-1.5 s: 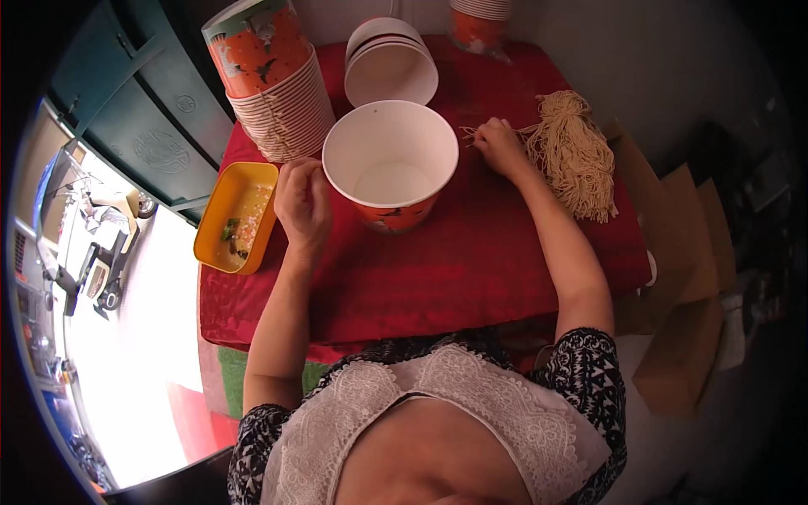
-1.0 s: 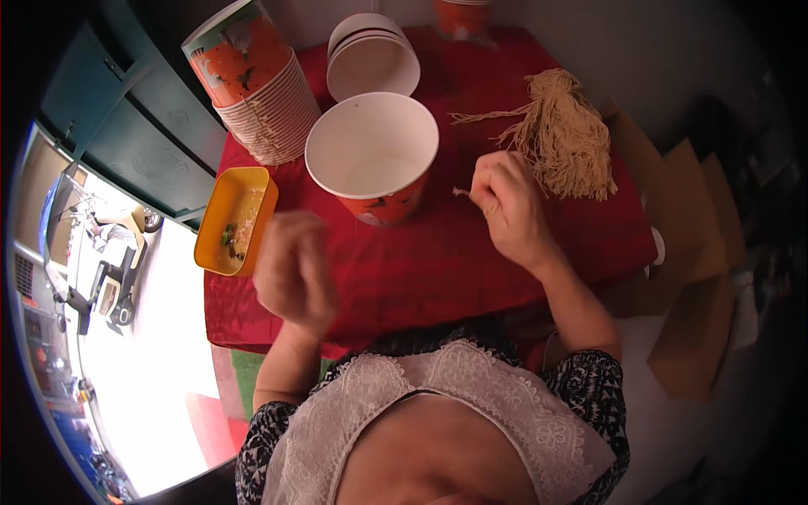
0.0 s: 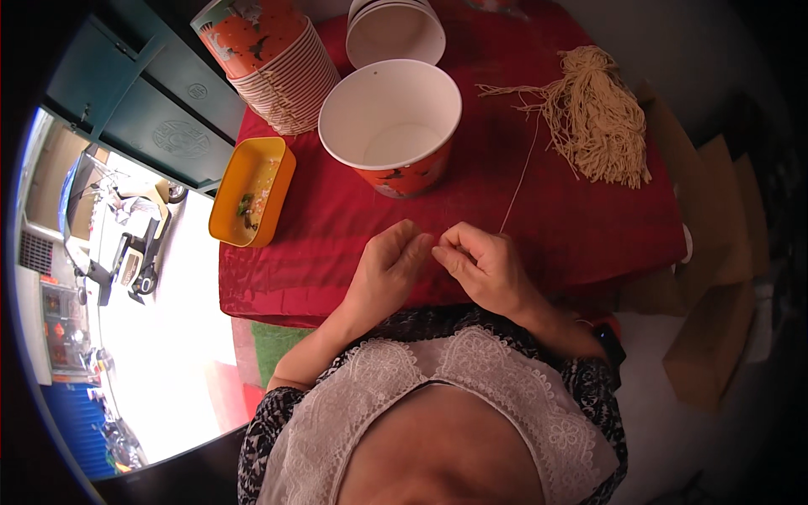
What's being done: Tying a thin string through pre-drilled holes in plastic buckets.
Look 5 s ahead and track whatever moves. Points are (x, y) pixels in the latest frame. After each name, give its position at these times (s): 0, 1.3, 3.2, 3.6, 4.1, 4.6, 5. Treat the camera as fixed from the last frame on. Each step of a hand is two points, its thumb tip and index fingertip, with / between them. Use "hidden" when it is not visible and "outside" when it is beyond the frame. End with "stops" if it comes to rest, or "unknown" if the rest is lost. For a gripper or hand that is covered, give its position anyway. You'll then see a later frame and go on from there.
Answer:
orange patterned bucket: (391, 128) (391, 128) (357, 101) (363, 129) (371, 128) stops
thin beige string: (511, 206) (501, 182) (525, 175) (519, 174) (519, 181) (523, 172) (524, 168)
left hand: (424, 237)/(418, 256) (382, 237)/(381, 245) (409, 152)/(396, 154) (409, 165)/(406, 162) (418, 155)/(420, 155) (424, 150)/(422, 161) (430, 170)/(430, 164)
right hand: (439, 250)/(449, 250) (427, 183)/(437, 196) (422, 146)/(430, 169) (428, 146)/(438, 156) (438, 160)/(444, 167) (438, 157)/(443, 163) (441, 158)/(440, 157)

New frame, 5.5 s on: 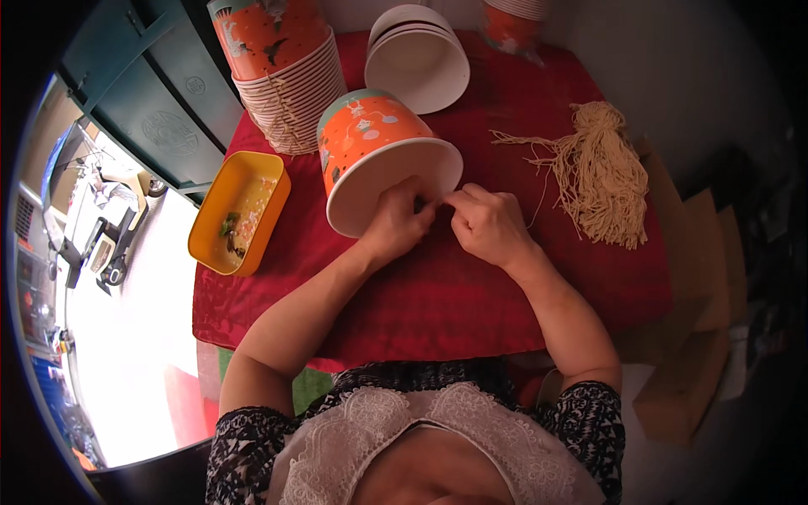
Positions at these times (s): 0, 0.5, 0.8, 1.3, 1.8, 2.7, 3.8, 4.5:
thin beige string: (533, 221) (523, 216) (521, 215) (522, 215) (515, 212) (426, 295) stops
right hand: (461, 207)/(450, 197) (449, 202)/(441, 187) (443, 198)/(443, 195) (444, 211)/(448, 200) (440, 209)/(441, 207) (447, 195)/(447, 188) (449, 191)/(435, 177) (439, 202)/(440, 197)

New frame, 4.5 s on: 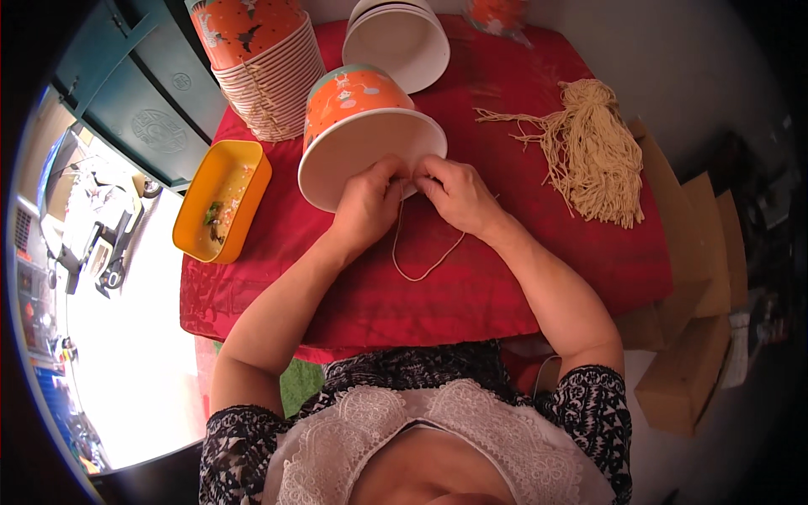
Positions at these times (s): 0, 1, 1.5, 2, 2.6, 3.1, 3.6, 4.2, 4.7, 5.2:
thin beige string: (410, 279) (416, 265) (418, 260) (418, 260) (418, 256) (462, 160) (461, 203) (481, 166) stops
right hand: (421, 181)/(422, 176) (423, 190)/(423, 191) (425, 190)/(423, 188) (420, 186)/(423, 186) (414, 206)/(420, 200) (481, 155)/(482, 154) (436, 220)/(420, 168) (449, 502)/(468, 477) outside outside

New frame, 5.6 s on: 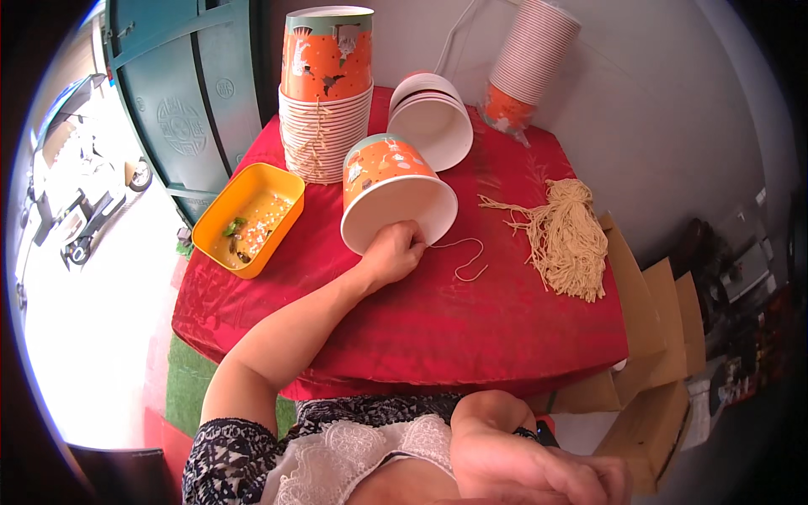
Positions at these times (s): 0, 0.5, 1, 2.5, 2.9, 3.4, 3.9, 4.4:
thin beige string: (478, 241) (478, 242) (469, 241) (474, 251) (473, 251) (476, 263) (480, 270) (481, 270)
right hand: (577, 504)/outside outside (561, 480)/(562, 467) (424, 246)/(427, 243) (419, 246)/(424, 244) (423, 240)/(423, 240) stops

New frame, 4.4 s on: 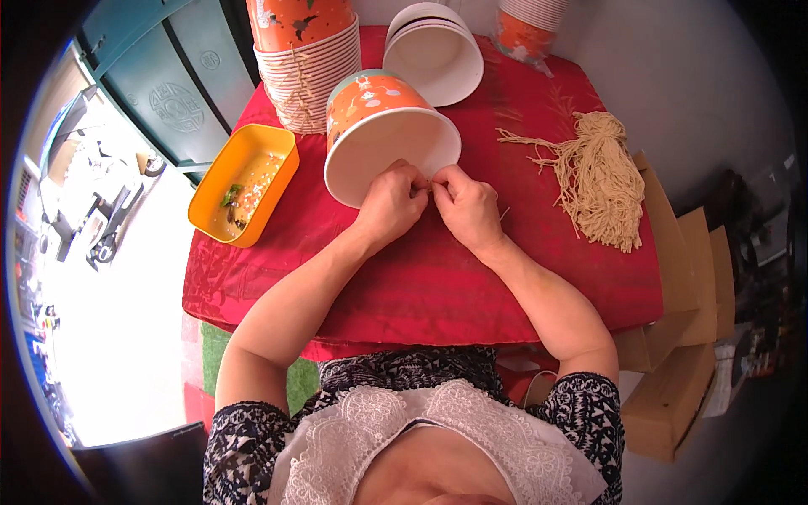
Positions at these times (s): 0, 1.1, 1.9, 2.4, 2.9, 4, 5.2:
orange patterned bucket: (389, 134) (396, 133) (387, 133) (388, 134) (388, 130) (433, 194) (401, 184)
thin beige string: (502, 213) (429, 187) (429, 192) (430, 192) (433, 193) (471, 128) (505, 209)
left hand: (420, 191)/(418, 188) (420, 193)/(417, 189) (415, 184)/(412, 187) (416, 185)/(413, 187) (415, 183)/(408, 184) (384, 271)/(381, 262) (382, 275)/(405, 237)
right hand: (436, 183)/(440, 181) (435, 187)/(433, 189) (441, 194)/(442, 191) (454, 196)/(441, 193) (446, 197)/(459, 206) (488, 150)/(490, 129) (554, 248)/(537, 255)

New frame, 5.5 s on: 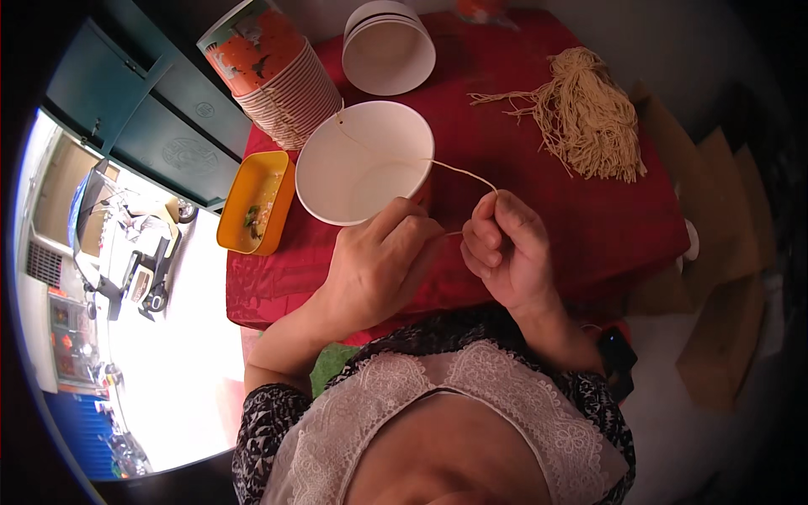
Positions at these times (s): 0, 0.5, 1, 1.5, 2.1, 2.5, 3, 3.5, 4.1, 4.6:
orange patterned bucket: (367, 165) (367, 165) (367, 165) (367, 165) (367, 165) (367, 165) (367, 165) (352, 132) (379, 149) (392, 143)
thin beige string: (454, 169) (443, 168) (433, 158) (434, 156) (430, 154) (425, 154) (393, 198) (348, 138) (363, 156) (388, 142)
left hand: (437, 246)/(436, 231) (422, 253)/(417, 247) (356, 221)/(348, 216) (346, 215)/(338, 214) (361, 194)/(377, 172) (388, 205)/(402, 199) (375, 188)/(375, 189) (356, 187)/(351, 186) (396, 205)/(395, 200) (418, 189)/(417, 194)
right hand: (514, 199)/(491, 207) (439, 256)/(435, 240) (426, 237)/(437, 246) (419, 229)/(427, 236) (410, 218)/(419, 226) (409, 219)/(417, 221) (432, 203)/(430, 171) (416, 176)/(426, 179) (437, 188)/(435, 185) (446, 196)/(443, 194)

